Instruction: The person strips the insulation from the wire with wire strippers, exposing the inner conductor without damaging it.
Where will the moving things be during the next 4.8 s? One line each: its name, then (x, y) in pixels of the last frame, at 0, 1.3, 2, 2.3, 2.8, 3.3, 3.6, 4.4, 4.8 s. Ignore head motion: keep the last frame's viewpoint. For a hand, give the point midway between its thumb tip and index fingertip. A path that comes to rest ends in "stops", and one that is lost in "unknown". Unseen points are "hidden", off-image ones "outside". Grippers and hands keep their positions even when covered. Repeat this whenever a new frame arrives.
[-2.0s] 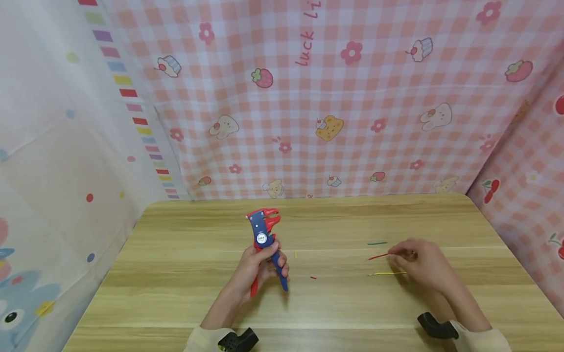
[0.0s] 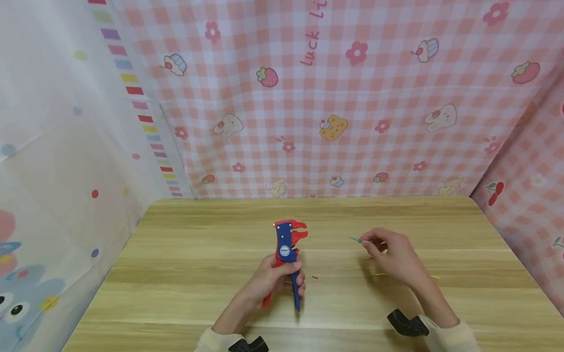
red and blue wire stripper: (285, 254) (297, 265) (311, 278) (307, 275) stops
short green wire: (358, 241) (344, 246) (335, 259) (335, 248) (332, 248) stops
left hand: (300, 258) (311, 269) (322, 287) (319, 282) (317, 277) (317, 280) (317, 280) (317, 294) (319, 291)
right hand: (357, 240) (345, 247) (335, 260) (335, 252) stops

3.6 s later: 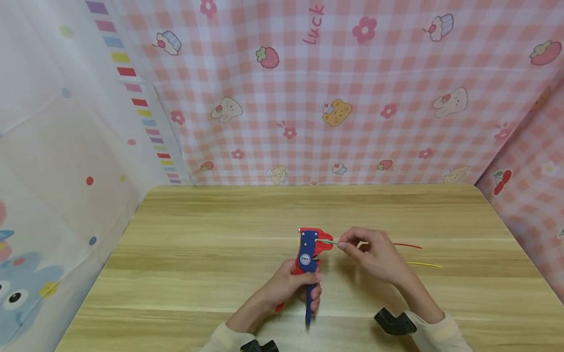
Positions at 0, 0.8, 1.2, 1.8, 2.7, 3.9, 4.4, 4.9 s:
red and blue wire stripper: (306, 264) (305, 266) (306, 266) (309, 267) (303, 262) (296, 256) (293, 251) (276, 245)
short green wire: (332, 243) (333, 243) (334, 243) (337, 244) (335, 243) (355, 231) (376, 216) (383, 226)
left hand: (318, 271) (318, 284) (320, 282) (323, 284) (317, 282) (312, 271) (310, 259) (292, 248)
right hand: (334, 243) (334, 243) (335, 244) (339, 245) (337, 245) (355, 231) (375, 218) (380, 224)

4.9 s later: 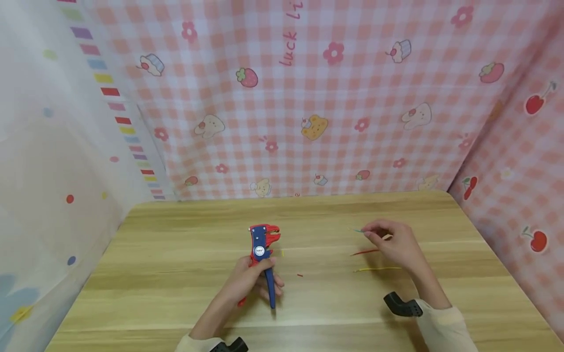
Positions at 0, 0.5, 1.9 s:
red and blue wire stripper: (260, 255) (245, 261) (235, 272)
short green wire: (362, 232) (364, 237) (363, 244)
left hand: (276, 257) (259, 262) (239, 275)
right hand: (359, 230) (362, 234) (363, 242)

